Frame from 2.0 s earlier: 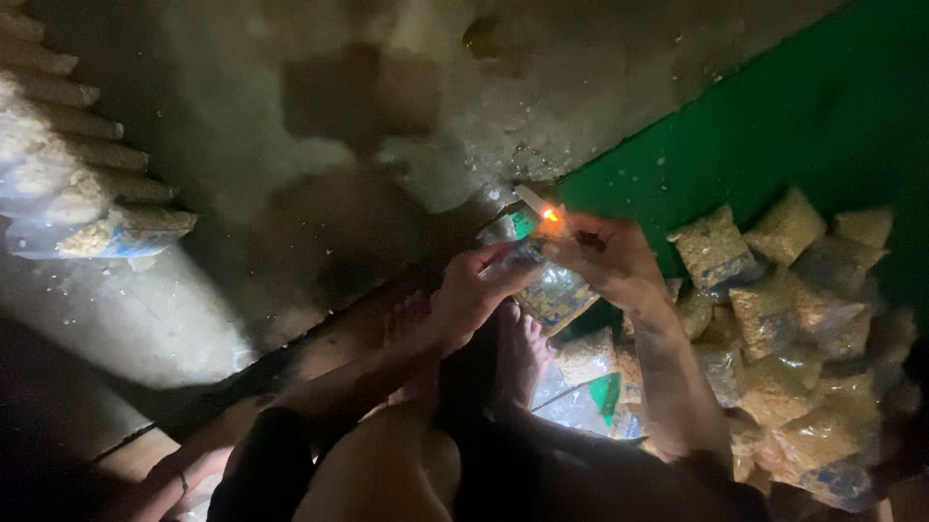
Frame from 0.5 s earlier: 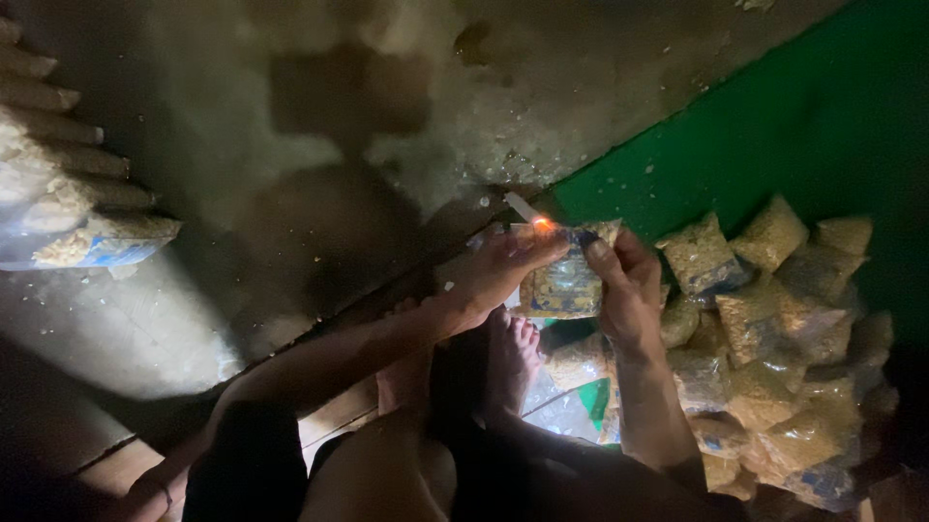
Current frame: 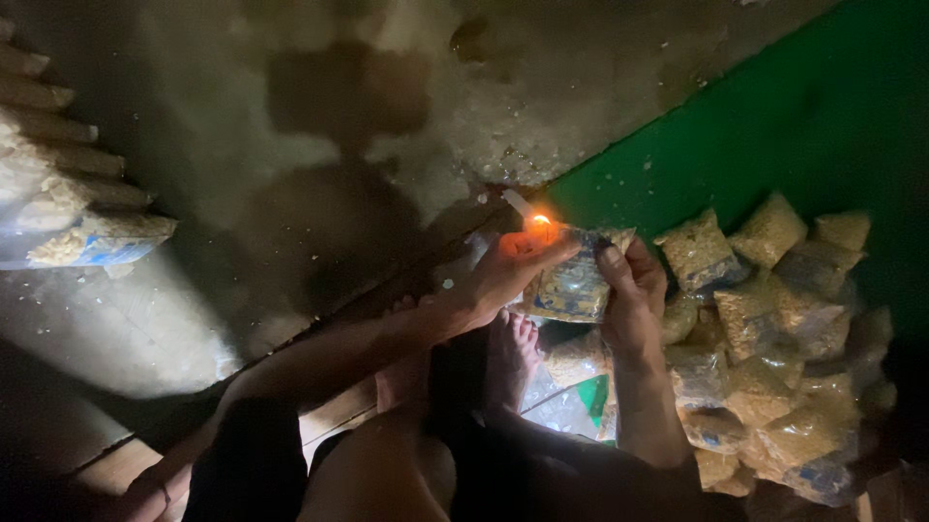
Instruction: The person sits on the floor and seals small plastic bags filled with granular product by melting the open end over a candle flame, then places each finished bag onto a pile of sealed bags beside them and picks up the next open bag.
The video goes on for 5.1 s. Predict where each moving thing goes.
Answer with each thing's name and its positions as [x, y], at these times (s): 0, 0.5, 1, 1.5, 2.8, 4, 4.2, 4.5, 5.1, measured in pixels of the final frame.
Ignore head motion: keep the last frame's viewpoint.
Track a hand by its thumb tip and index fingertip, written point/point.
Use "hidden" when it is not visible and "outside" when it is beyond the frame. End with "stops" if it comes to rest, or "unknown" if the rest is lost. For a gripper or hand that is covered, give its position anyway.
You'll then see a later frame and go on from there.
clear plastic bag of grains with blue label: [570, 278] [576, 284] [542, 374] hidden [800, 353] stops
clear plastic bag of grains with blue label: [96, 241] [96, 241] [96, 241] [152, 234] [522, 284] [517, 304] [508, 296] [514, 307] [551, 300]
left hand: [569, 242]/[574, 253] [578, 250]/[584, 252] [548, 347]/[557, 339] [223, 269]/[166, 259] [510, 305]/[520, 281] [514, 342]/[517, 317] [527, 338]/[538, 299] [537, 349]/[535, 301] [543, 309]/[549, 278]
right hand: [607, 254]/[602, 226] [616, 266]/[609, 240] [600, 385]/[601, 374] [606, 347]/[601, 335] [541, 341]/[548, 278] [552, 308]/[542, 296] [543, 328]/[552, 291] [546, 329]/[542, 291] [560, 293]/[554, 274]

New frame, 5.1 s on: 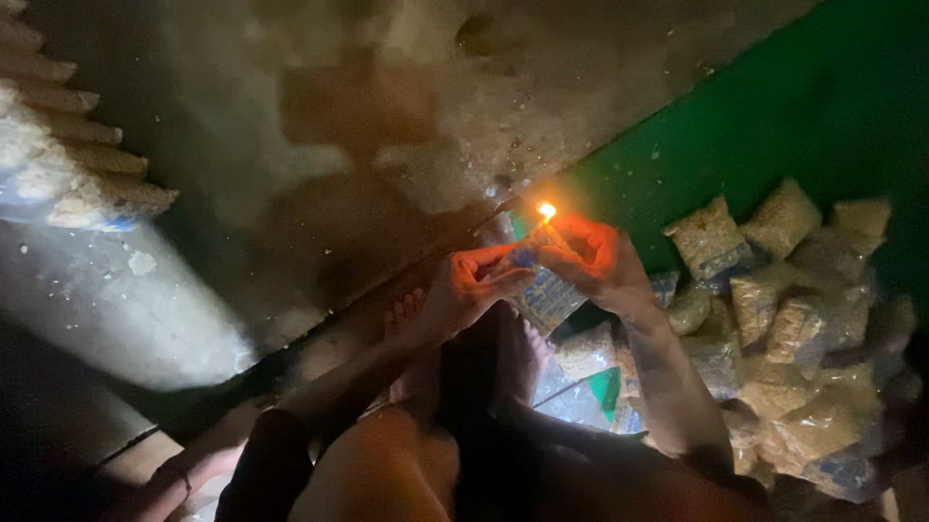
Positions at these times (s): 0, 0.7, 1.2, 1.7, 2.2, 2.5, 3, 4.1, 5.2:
clear plastic bag of grains with blue label: [547, 283] [555, 271] [557, 261] [563, 259] [570, 263] [575, 266] [583, 267] hidden [763, 349]
clear plastic bag of grains with blue label: [110, 202] [110, 202] [110, 202] [110, 202] [110, 202] [110, 202] [110, 202] hidden [523, 275]
left hand: [526, 276]/[534, 248] [530, 256]/[534, 234] [525, 235]/[536, 228] [533, 230]/[540, 239] [550, 224]/[555, 228] [560, 223]/[568, 219] [565, 230]/[568, 235] unknown
right hand: [540, 258]/[536, 240] [553, 227]/[547, 217] [565, 218]/[559, 201] [576, 221]/[573, 203] [592, 229]/[589, 207] [603, 234]/[597, 216] [612, 240]/[603, 222] [588, 345]/[583, 332] [533, 310]/[532, 262]

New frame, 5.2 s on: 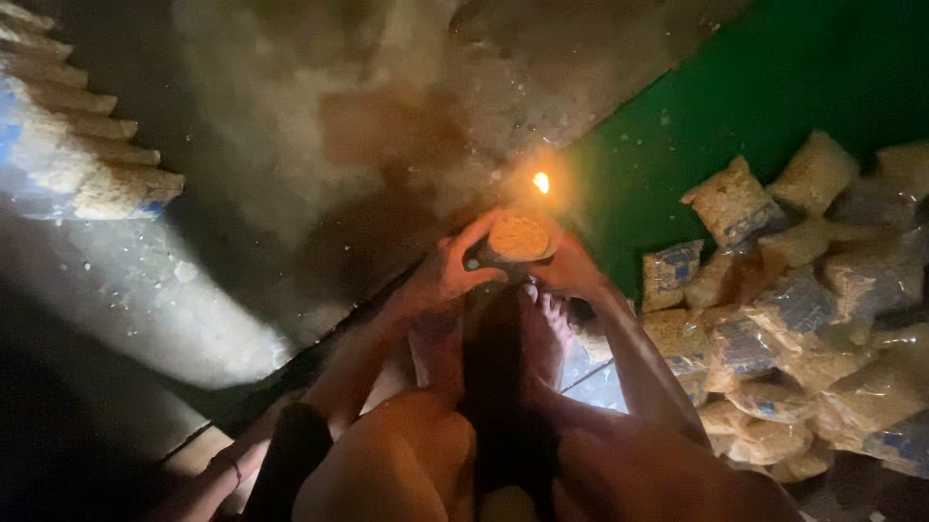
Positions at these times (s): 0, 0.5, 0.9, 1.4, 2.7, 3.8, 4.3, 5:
clear plastic bag of grains with blue label: [518, 239] [523, 255] [518, 251] [541, 261] [512, 203] [513, 173] [528, 177] [544, 179]
left hand: [499, 272]/[494, 212] [498, 247]/[506, 240] [484, 246]/[492, 248] [527, 298]/[538, 259] [514, 217]/[521, 204] [507, 182]/[520, 175] [515, 173]/[531, 168] [534, 153]/[545, 149]
right hand: [523, 267]/[518, 218] [551, 264]/[540, 245] [556, 254]/[543, 248] [551, 249]/[547, 234] [515, 185]/[514, 172] [533, 147]/[524, 137] [552, 149]/[546, 140] [578, 156]/[574, 133]

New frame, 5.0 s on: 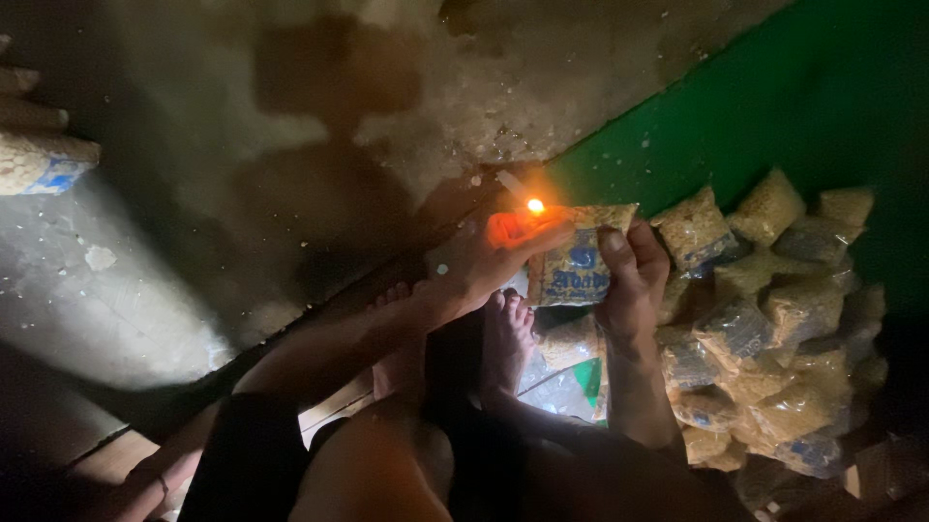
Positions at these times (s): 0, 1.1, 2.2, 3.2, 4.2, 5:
clear plastic bag of grains with blue label: [578, 258] [532, 358] [704, 298] stops
clear plastic bag of grains with blue label: [42, 164] hidden [92, 179] [504, 273] [513, 287] [531, 297]
left hand: [566, 227]/[573, 218] [534, 343]/[542, 333] [139, 219]/[141, 228] [496, 283]/[503, 269] [523, 320]/[532, 284] [536, 312]/[531, 293]
right hand: [610, 238]/[605, 209] [582, 383]/[581, 359] [513, 336]/[517, 333] [543, 305]/[539, 271] [537, 309]/[547, 267] [541, 293]/[538, 271]

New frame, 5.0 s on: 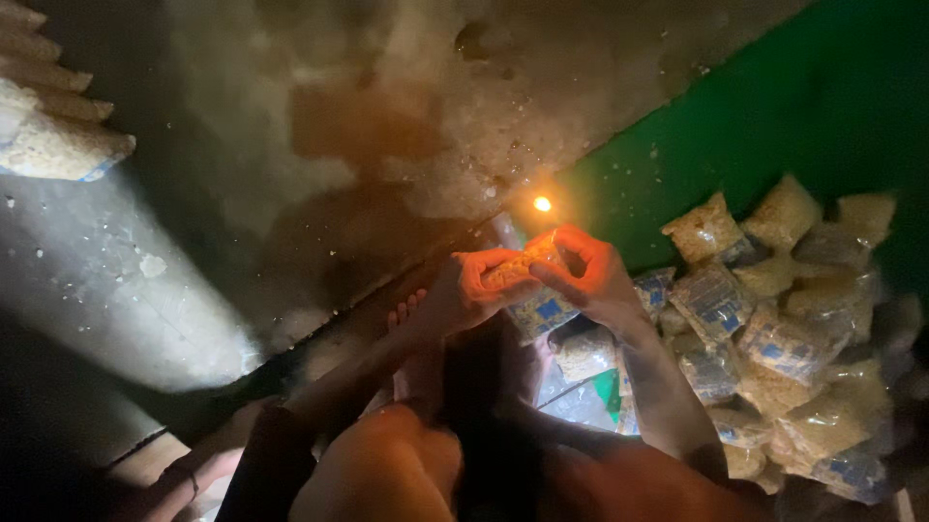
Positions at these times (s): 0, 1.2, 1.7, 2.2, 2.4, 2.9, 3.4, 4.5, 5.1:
clear plastic bag of grains with blue label: [534, 290] [558, 252] [562, 246] [571, 249] [574, 250] [585, 251] [556, 314] hidden [788, 356]
clear plastic bag of grains with blue label: [65, 149] [65, 149] [65, 149] [65, 149] [65, 149] [65, 149] hidden [63, 143] [246, 224]
left hand: [530, 287]/[528, 275] [523, 228]/[529, 215] [530, 212]/[541, 212] [547, 209]/[556, 211] [556, 206]/[564, 210] [564, 208]/[570, 213] [550, 262]/[562, 258] [26, 136]/outside [239, 250]/[241, 251]
right hand: [534, 270]/[534, 254] [553, 196]/[550, 195] [570, 190]/[560, 177] [592, 193]/[579, 189] [599, 197]/[586, 192] [611, 196]/[596, 206] [600, 299]/[594, 290] [534, 333]/[533, 317] [483, 354]/[478, 317]

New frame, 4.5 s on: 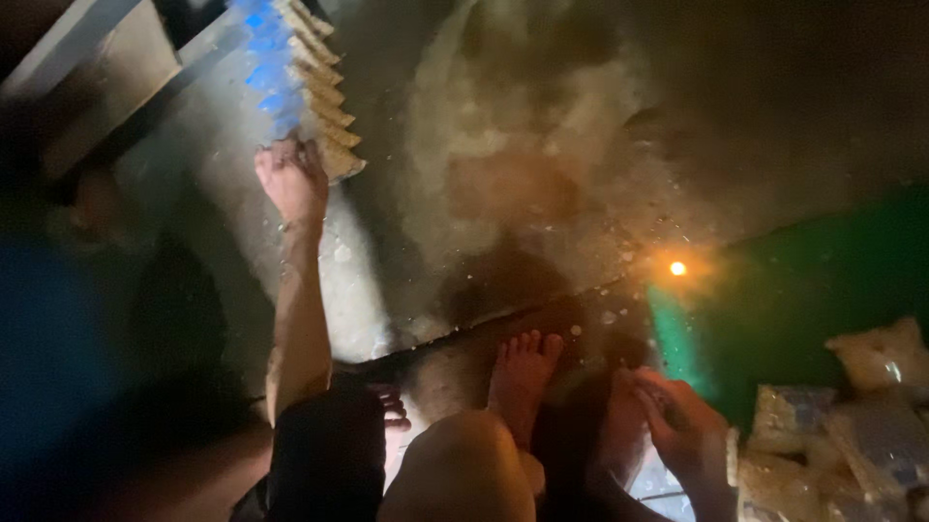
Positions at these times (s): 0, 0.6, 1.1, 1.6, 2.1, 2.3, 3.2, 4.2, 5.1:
clear plastic bag of grains with blue label: [319, 160] [429, 247] [634, 348] [641, 351] [634, 353] [627, 355] [634, 367] [664, 346] [680, 327]
left hand: [313, 147]/[297, 131] [407, 248]/[408, 250] [593, 317]/[599, 301] [617, 343]/[631, 321] [602, 341]/[610, 341] [595, 333]/[604, 335] [636, 382]/[643, 347] [648, 334]/[657, 321] [662, 318]/[674, 309]
right hand: [640, 401]/[643, 384] [581, 399]/[585, 360] [620, 360]/[625, 323] [654, 382]/[662, 330] [666, 372]/[654, 363] [662, 368]/[648, 361] [639, 382]/[649, 346] [669, 311]/[672, 289] [704, 306]/[700, 298]

